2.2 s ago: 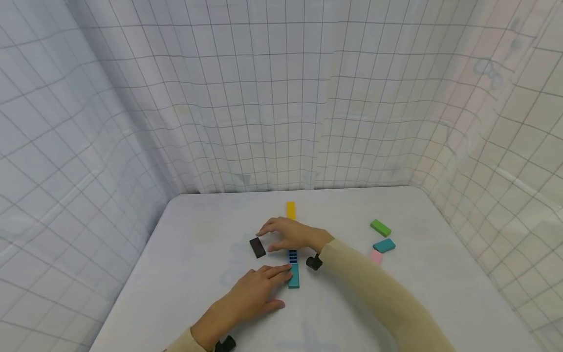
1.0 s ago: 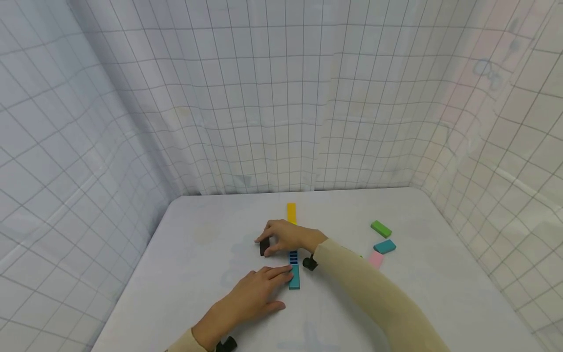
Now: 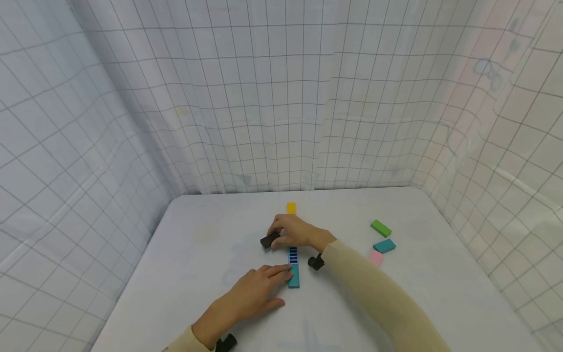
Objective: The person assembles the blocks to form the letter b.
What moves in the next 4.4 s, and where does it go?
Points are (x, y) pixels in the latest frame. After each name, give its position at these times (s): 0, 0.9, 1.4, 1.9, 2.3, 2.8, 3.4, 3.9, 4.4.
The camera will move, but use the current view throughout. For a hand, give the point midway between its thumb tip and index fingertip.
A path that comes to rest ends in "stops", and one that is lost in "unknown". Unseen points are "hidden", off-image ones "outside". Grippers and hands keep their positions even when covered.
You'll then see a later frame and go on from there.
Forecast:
black rectangular block: (270, 240) (282, 237) (291, 235) (299, 233) (305, 233) stops
right hand: (261, 242) (272, 238) (281, 238) (288, 235) (294, 235) stops

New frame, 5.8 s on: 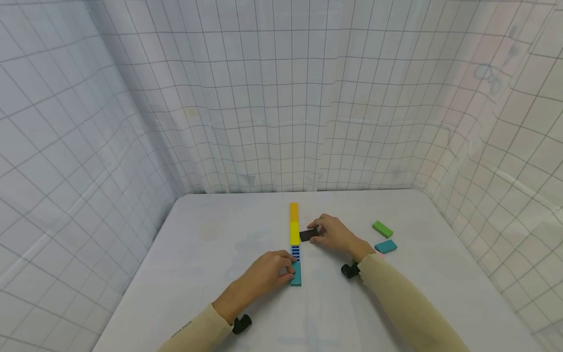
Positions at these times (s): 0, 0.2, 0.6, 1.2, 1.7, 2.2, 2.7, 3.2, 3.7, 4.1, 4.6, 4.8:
green rectangular block: (383, 229) (383, 229) (383, 229) (383, 229) (383, 229) (382, 228) (381, 228) (377, 227) (369, 226) (361, 229) (350, 231) (345, 232)
right hand: (300, 235) (303, 234) (314, 229) (337, 224) (359, 223) (367, 227) (367, 228) (364, 225) (356, 224) (347, 226) (336, 230) (330, 231)

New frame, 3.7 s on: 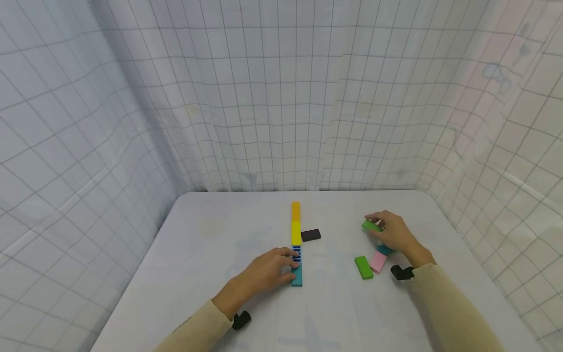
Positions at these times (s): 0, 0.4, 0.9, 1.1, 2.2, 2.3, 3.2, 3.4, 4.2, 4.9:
green rectangular block: (372, 227) (363, 229) (352, 232) (347, 233) (334, 235) stops
right hand: (358, 224) (350, 226) (338, 230) (332, 231) (319, 235) (319, 236) (317, 236) (316, 236) (316, 236) (323, 236)

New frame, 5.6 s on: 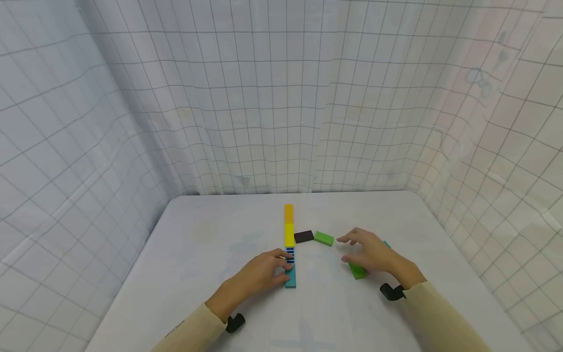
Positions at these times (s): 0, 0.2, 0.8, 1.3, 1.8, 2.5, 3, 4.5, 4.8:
green rectangular block: (357, 270) (357, 270) (356, 267) (356, 267) (353, 267) (349, 265) (345, 263) (338, 254) (337, 255)
right hand: (330, 250) (335, 259) (342, 267) (342, 268) (339, 268) (338, 266) (334, 265) (327, 255) (326, 255)

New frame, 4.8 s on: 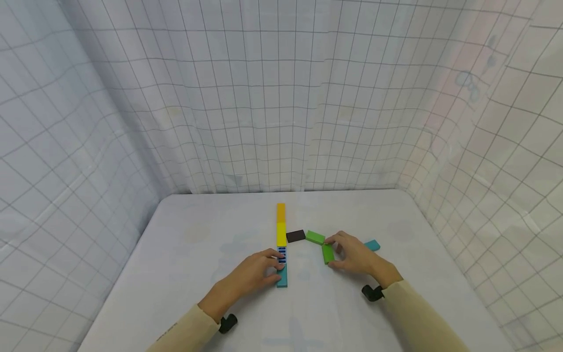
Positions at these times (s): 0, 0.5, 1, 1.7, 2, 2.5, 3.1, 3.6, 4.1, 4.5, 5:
right hand: (318, 254) (318, 254) (317, 253) (318, 254) (319, 254) (331, 253) (346, 259) (350, 267) stops

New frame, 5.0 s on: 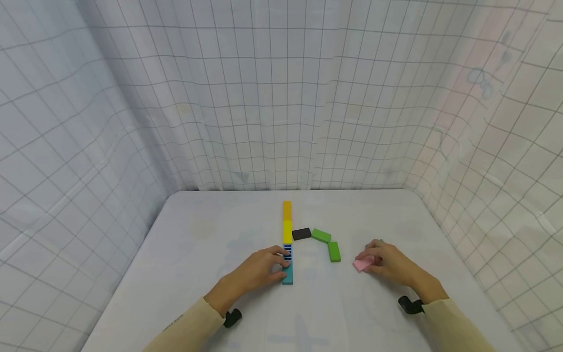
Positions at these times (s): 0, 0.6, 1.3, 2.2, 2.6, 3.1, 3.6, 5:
pink rectangular block: (363, 262) (360, 262) (356, 261) (336, 268) (325, 271) (313, 277) (307, 276) (305, 276)
right hand: (352, 265) (348, 263) (346, 264) (324, 270) (313, 274) (300, 279) (295, 277) (292, 278)

